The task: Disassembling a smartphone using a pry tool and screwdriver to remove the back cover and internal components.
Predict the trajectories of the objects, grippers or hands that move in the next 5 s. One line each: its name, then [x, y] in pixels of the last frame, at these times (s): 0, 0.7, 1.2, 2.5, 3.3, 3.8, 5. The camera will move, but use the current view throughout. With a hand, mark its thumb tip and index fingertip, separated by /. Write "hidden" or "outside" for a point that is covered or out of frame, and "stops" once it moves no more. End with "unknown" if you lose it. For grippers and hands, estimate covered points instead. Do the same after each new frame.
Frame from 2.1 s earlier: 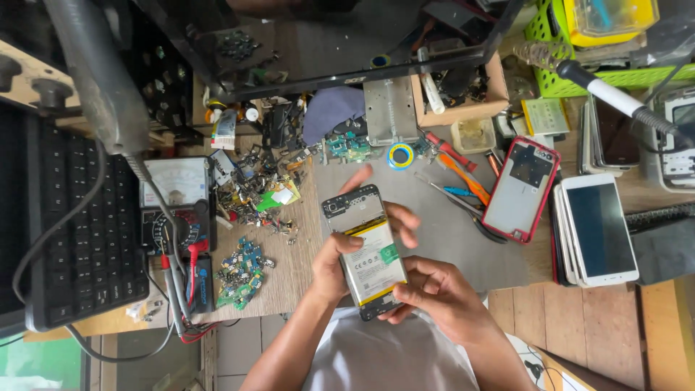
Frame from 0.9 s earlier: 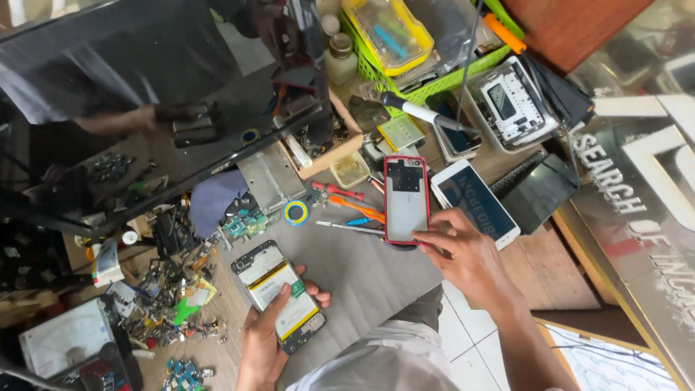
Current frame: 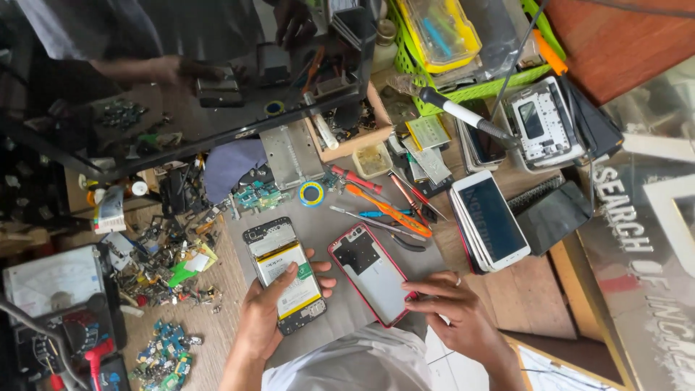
opened smartphone with exposed battery: [285, 275] [285, 277] [285, 277] [291, 275] [293, 271] [293, 270] [302, 265]
orange pry tool: [389, 211] [389, 211] [385, 201] [388, 198] [409, 212] [418, 215] [404, 219]
metal tweezers: [375, 223] [375, 223] [375, 223] [384, 210] [400, 222] stops
left hand: [294, 268]/[312, 254] [296, 270]/[311, 253] [296, 270]/[310, 252] [303, 267]/[316, 253] [303, 265]/[319, 253] [305, 264]/[319, 252] [314, 256]/[327, 240]
right hand: [429, 302]/[406, 308] [381, 220]/[380, 219] [399, 217]/[396, 218] [392, 220]/[397, 212] [432, 216]/[429, 205] [425, 218]/[427, 208] [413, 222]/[411, 216]

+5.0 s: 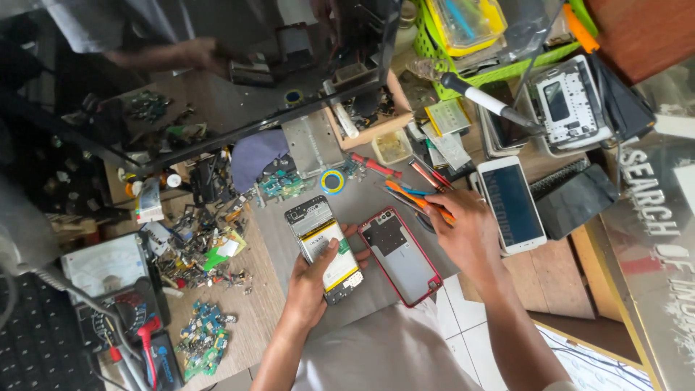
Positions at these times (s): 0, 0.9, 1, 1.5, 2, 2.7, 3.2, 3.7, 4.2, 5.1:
opened smartphone with exposed battery: [324, 250] [340, 269] [343, 268] [345, 264] [321, 265] [300, 263] [315, 263] [339, 269] [329, 256] [331, 259]
red phone back cover: [400, 256] [400, 256] [400, 256] [400, 256] [400, 256] [400, 256] [404, 249] [410, 219] [408, 222] [407, 231]
orange pry tool: [421, 204] [421, 205] [421, 205] [421, 205] [407, 192] [415, 189] [429, 193] stops
copper-colored screwdriver with dark cap: [427, 176] [419, 168] [419, 167] [428, 155] [413, 183] [420, 180] [404, 237] [394, 232] [374, 234] [393, 236]
left hand: [335, 242]/[346, 225] [350, 263]/[362, 246] [354, 261]/[364, 243] [357, 257]/[367, 241] [332, 257]/[341, 242] [310, 257]/[316, 239] [323, 264]/[318, 262] [346, 273]/[340, 259] [352, 274]/[319, 228] [353, 272]/[331, 229]
right hand: [430, 207]/[428, 201] [417, 181]/[425, 178] [424, 173]/[428, 177] [436, 161]/[443, 162] [416, 208]/[419, 186] [424, 200]/[425, 183] [390, 270]/[401, 227] [380, 243]/[369, 216] [365, 244]/[385, 252] [394, 247]/[402, 251]

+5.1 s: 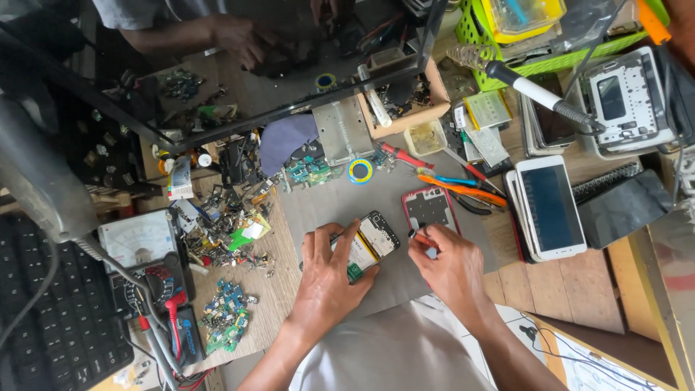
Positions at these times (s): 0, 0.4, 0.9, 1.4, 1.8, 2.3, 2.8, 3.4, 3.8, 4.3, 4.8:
orange pry tool: [464, 190] [459, 184] [462, 181] [489, 172] [483, 178] [482, 188] stops
slim red precision screwdriver: [481, 177] hidden hidden hidden [494, 175] [420, 203] [403, 205] [401, 205] [399, 203] [397, 205] [394, 207]
copper-colored screwdriver with dark cap: [419, 231] [467, 180] hidden hidden hidden hidden hidden hidden hidden hidden hidden
blue-handled tool: [458, 181] [458, 181] [448, 182] [471, 169] [439, 188] stops
left hand: [375, 265]/[356, 220] [379, 264]/[362, 220] [380, 266]/[363, 220] [379, 265]/[364, 221] [379, 266]/[362, 222] [379, 259]/[360, 219] [377, 257]/[372, 227] [366, 270]/[372, 229] [347, 282]/[348, 229] [345, 280]/[356, 231] [345, 283]/[339, 229]
right hand: [419, 243]/[427, 248] [464, 188]/[467, 185] [461, 187]/[470, 184] [485, 182]/[492, 185] [476, 180]/[486, 157] [418, 207]/[443, 170] [395, 207]/[401, 179] [396, 205]/[397, 181] [391, 211]/[394, 186] [390, 213]/[386, 191] [389, 212]/[383, 193]

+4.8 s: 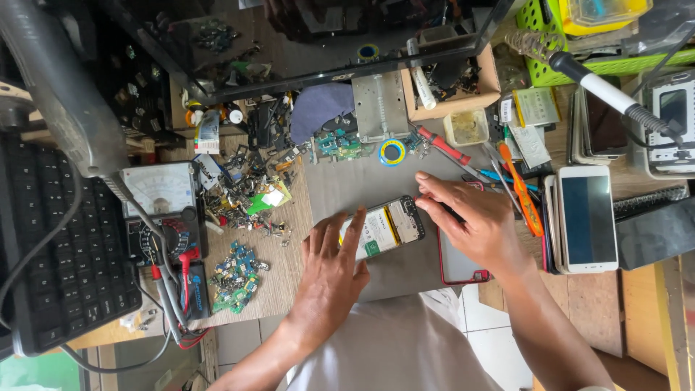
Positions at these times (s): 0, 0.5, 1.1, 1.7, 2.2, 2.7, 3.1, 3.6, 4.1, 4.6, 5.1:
slim red precision screwdriver: [429, 195] [434, 194] hidden hidden hidden hidden hidden [441, 185] [449, 191] [462, 220] [448, 210]
left hand: [359, 266]/[363, 210] [352, 248]/[367, 206] [352, 250]/[364, 209] [353, 252]/[364, 210] [394, 251]/[375, 200] [407, 226]/[401, 206] [406, 227]/[399, 207] [408, 231]/[401, 211] [406, 231]/[402, 212] [407, 231]/[403, 212] [280, 330]/[279, 339]
right hand: [421, 201]/[420, 179] [435, 196]/[426, 181] [431, 193]/[422, 176] [429, 188]/[417, 172] [440, 196]/[404, 177] [417, 204]/[401, 182] [417, 199]/[402, 185] [433, 187]/[424, 170] [469, 196]/[484, 170] [466, 203]/[478, 177] [480, 321]/[471, 318]

